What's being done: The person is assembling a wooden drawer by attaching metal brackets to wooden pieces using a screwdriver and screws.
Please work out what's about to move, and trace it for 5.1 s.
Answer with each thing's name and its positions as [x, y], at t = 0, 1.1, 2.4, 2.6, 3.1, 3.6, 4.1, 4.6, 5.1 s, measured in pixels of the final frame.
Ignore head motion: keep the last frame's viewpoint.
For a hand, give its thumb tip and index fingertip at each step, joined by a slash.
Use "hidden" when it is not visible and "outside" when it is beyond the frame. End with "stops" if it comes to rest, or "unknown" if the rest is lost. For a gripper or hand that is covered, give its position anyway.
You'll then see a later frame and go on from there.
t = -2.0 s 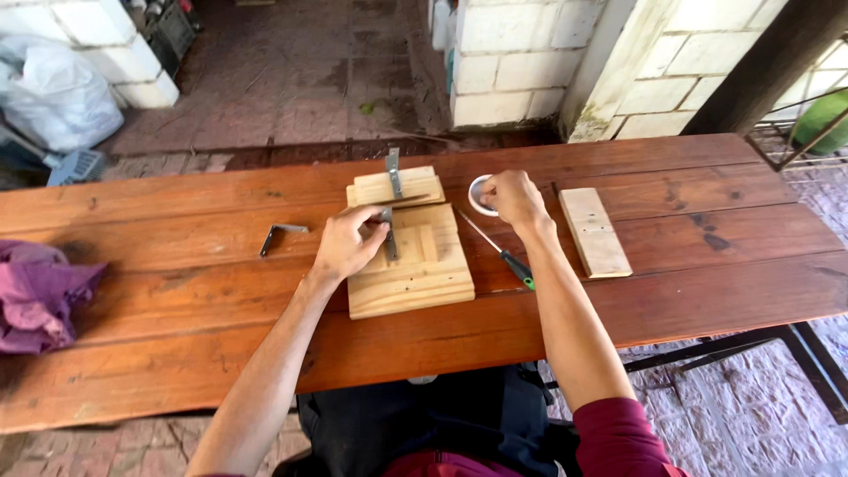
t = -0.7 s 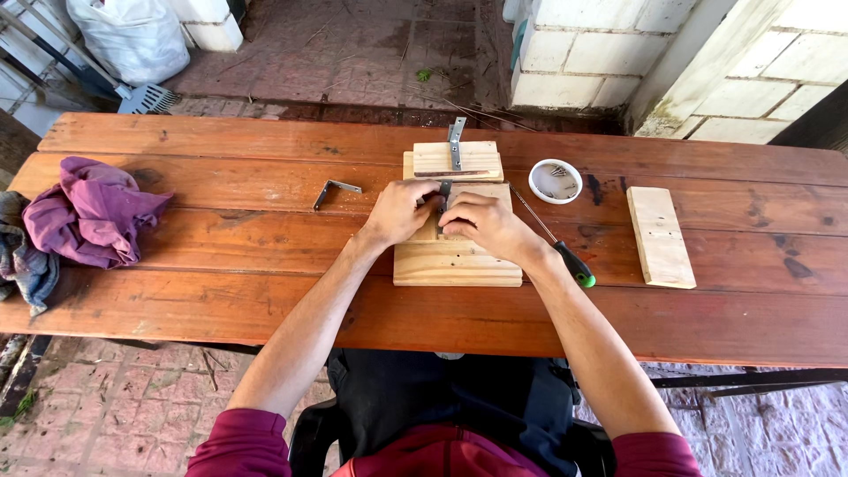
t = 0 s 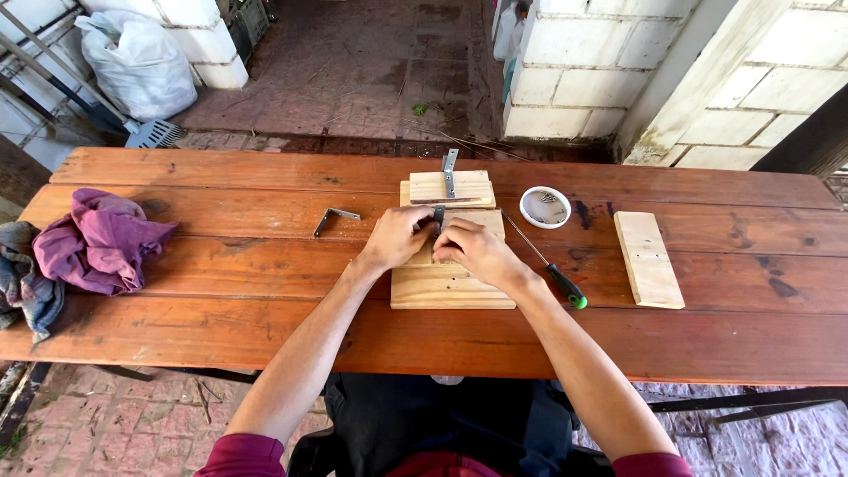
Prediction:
screwdriver with black and green handle: [549, 265] [549, 265] [549, 265] [540, 223] [594, 233] [460, 186] [449, 191] [438, 187] [436, 190]
metal L-bracket: [437, 221] [437, 219] [438, 220] [436, 231] [427, 244] stops
left hand: [440, 225]/[440, 220] [440, 228]/[439, 224] [436, 226]/[436, 221] [434, 227]/[435, 216] [423, 203]/[420, 193] [442, 225]/[458, 221] [445, 228]/[444, 244] [449, 232]/[450, 226] [448, 237]/[441, 234]
right hand: [433, 259]/[440, 250] [431, 256]/[435, 247] [428, 260]/[440, 246] [493, 243]/[500, 231] [580, 229]/[599, 214] [459, 173]/[472, 133] [451, 178]/[456, 142] [434, 153]/[434, 141] [422, 162]/[433, 156]

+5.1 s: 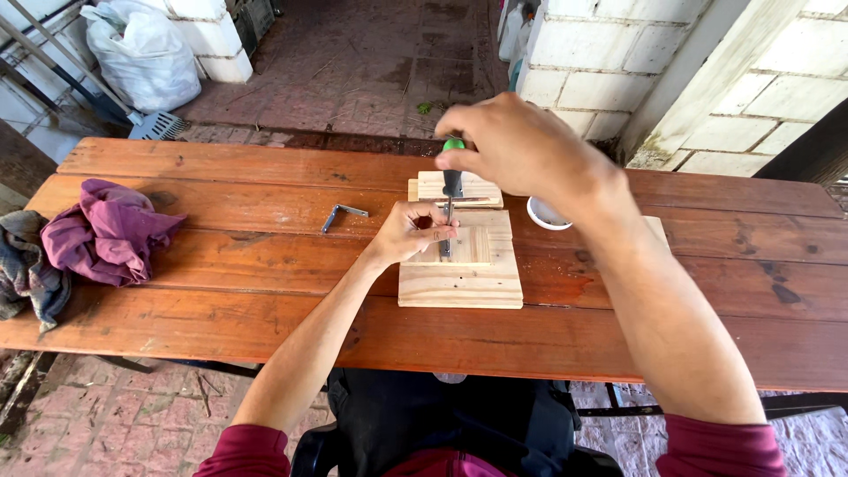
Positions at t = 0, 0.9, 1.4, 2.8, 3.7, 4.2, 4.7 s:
screwdriver with black and green handle: [452, 187] [443, 196] [446, 199] [464, 181] [468, 176] [460, 163] hidden
metal L-bracket: [444, 245] [444, 245] [444, 245] [444, 245] [461, 215] [456, 219] hidden
left hand: [459, 235]/[451, 231] [455, 231]/[455, 224] [454, 234]/[455, 225] [462, 228]/[457, 231] [458, 250]/[447, 247] [458, 250]/[442, 248] [462, 249]/[450, 249]
right hand: [440, 159]/[450, 153] [425, 180]/[448, 165] [426, 175]/[448, 174] [467, 88]/[457, 135] [444, 155]/[442, 178] [439, 135]/[442, 175] [431, 170]/[413, 192]

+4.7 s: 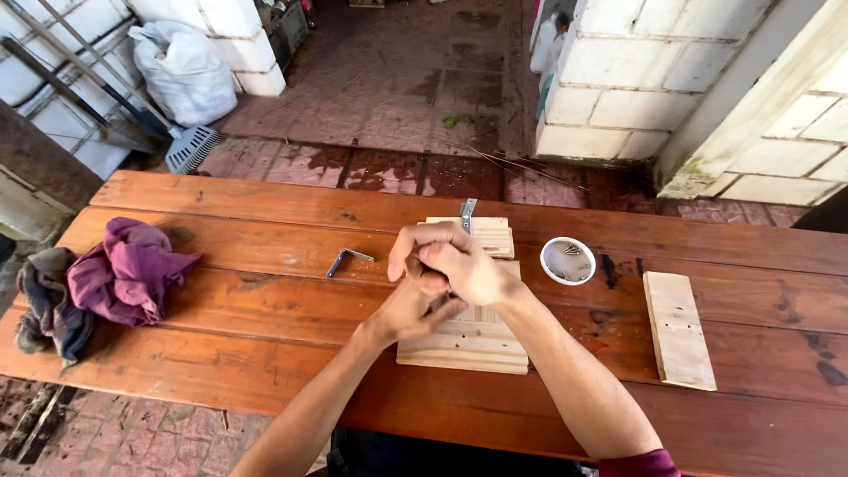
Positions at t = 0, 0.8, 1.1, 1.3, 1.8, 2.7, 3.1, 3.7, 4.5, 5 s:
screwdriver with black and green handle: hidden hidden [441, 228] hidden hidden hidden hidden [439, 240] [457, 243] [456, 254]
metal L-bracket: hidden hidden hidden hidden [448, 268] [450, 272] [438, 312] stops
left hand: [462, 310]/[451, 307] [460, 276]/[451, 302] [467, 271]/[458, 300] [462, 279]/[456, 305] [467, 272]/[460, 298] [472, 279]/[460, 302] [456, 278]/[462, 285] [451, 263]/[457, 285] [425, 283]/[432, 274] [443, 285]/[451, 276]
right hand: [418, 255]/[399, 275] [422, 209]/[412, 227] [440, 195]/[434, 226] [445, 195]/[424, 224] [438, 197]/[427, 227] [472, 196]/[455, 227] [444, 197]/[437, 232] [428, 201]/[433, 241] [439, 251]/[457, 223] [454, 255]/[455, 231]

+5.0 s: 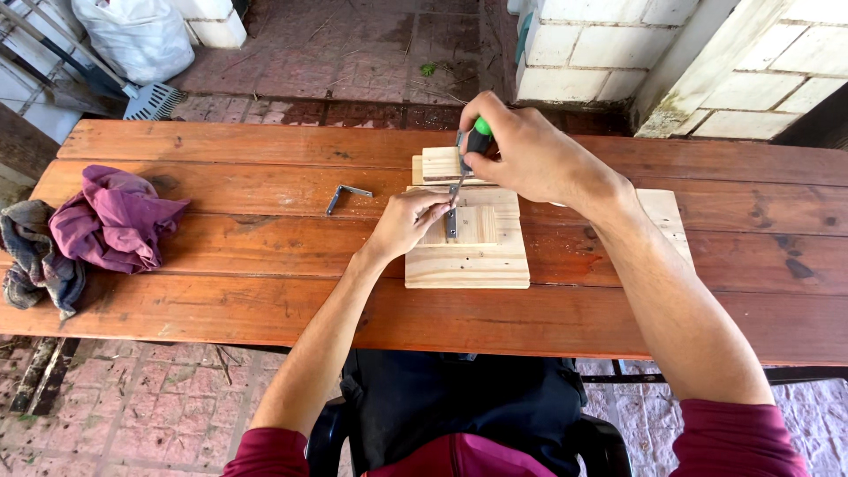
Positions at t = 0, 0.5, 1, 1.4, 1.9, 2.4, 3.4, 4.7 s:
screwdriver with black and green handle: [469, 159] [466, 161] [457, 172] [460, 181] [453, 191] [451, 192] [581, 225] hidden
left hand: [448, 207]/[455, 199] [456, 210]/[453, 205] [456, 209]/[454, 206] [455, 211]/[454, 206] [455, 210]/[453, 206] [455, 212]/[454, 208] [446, 213]/[457, 207] [444, 228]/[439, 198]
right hand: [468, 160]/[468, 135] [481, 158]/[461, 147] [480, 137]/[479, 144] [466, 156]/[479, 147] [457, 148]/[455, 155] [451, 171]/[460, 154] [580, 236]/[584, 222] [555, 174]/[556, 174]

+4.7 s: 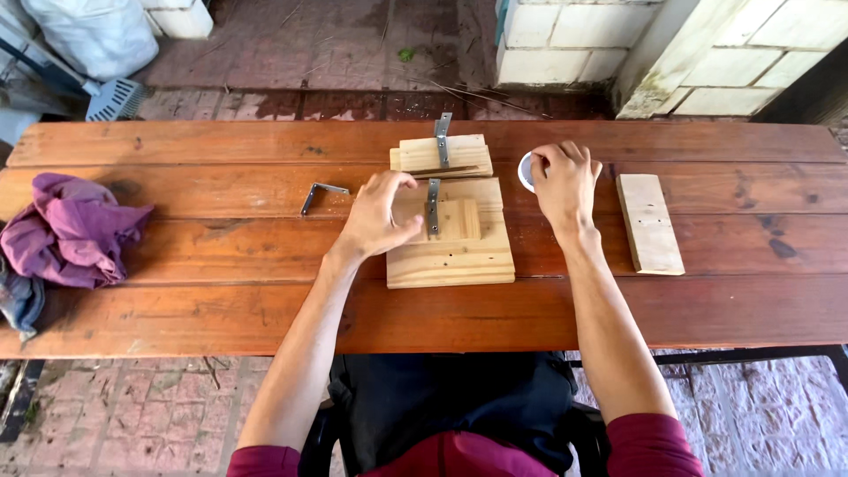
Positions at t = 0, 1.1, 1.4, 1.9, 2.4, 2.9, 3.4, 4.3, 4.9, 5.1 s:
metal L-bracket: [433, 208] [445, 128] stops
small wooden plank: [444, 220] [438, 146] stops
metal L-bracket: [317, 188] [317, 188] [317, 188] [317, 188] [382, 203] [429, 208] [437, 211] [386, 180] [431, 213] [432, 215]
small wooden plank: [649, 223] [649, 223] [649, 223] [649, 223] [649, 223] [649, 223] [649, 223] [471, 217] [445, 229] [445, 230]
left hand: [421, 221]/[415, 189] [435, 171]/[436, 127] [439, 170]/[435, 126] [319, 185]/[330, 164] [384, 205]/[384, 202] [424, 214]/[424, 213] [428, 211]/[434, 210] [383, 169]/[379, 166] [426, 205]/[422, 196] [427, 208]/[422, 197]
right hand: [535, 158]/[536, 158] [524, 165]/[526, 164] [525, 165]/[525, 165] [524, 163]/[525, 163] [525, 162]/[526, 161] [525, 163]/[526, 161] [656, 206]/[688, 202] [484, 246]/[473, 191] [446, 259]/[440, 204] [446, 260]/[440, 204]

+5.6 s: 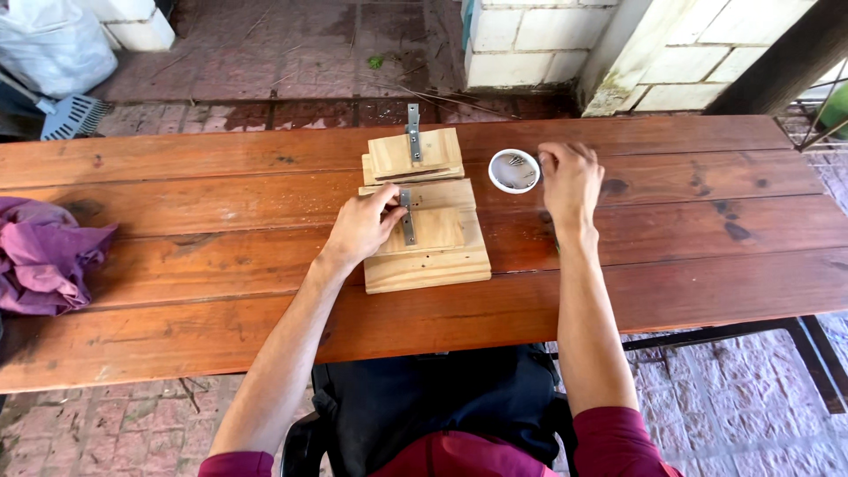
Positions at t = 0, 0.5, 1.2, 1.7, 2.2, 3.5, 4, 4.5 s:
right hand: [544, 154]/[540, 149] [524, 171]/[524, 165] [519, 171]/[522, 169] [433, 203]/[427, 199] [409, 214]/[406, 216] stops

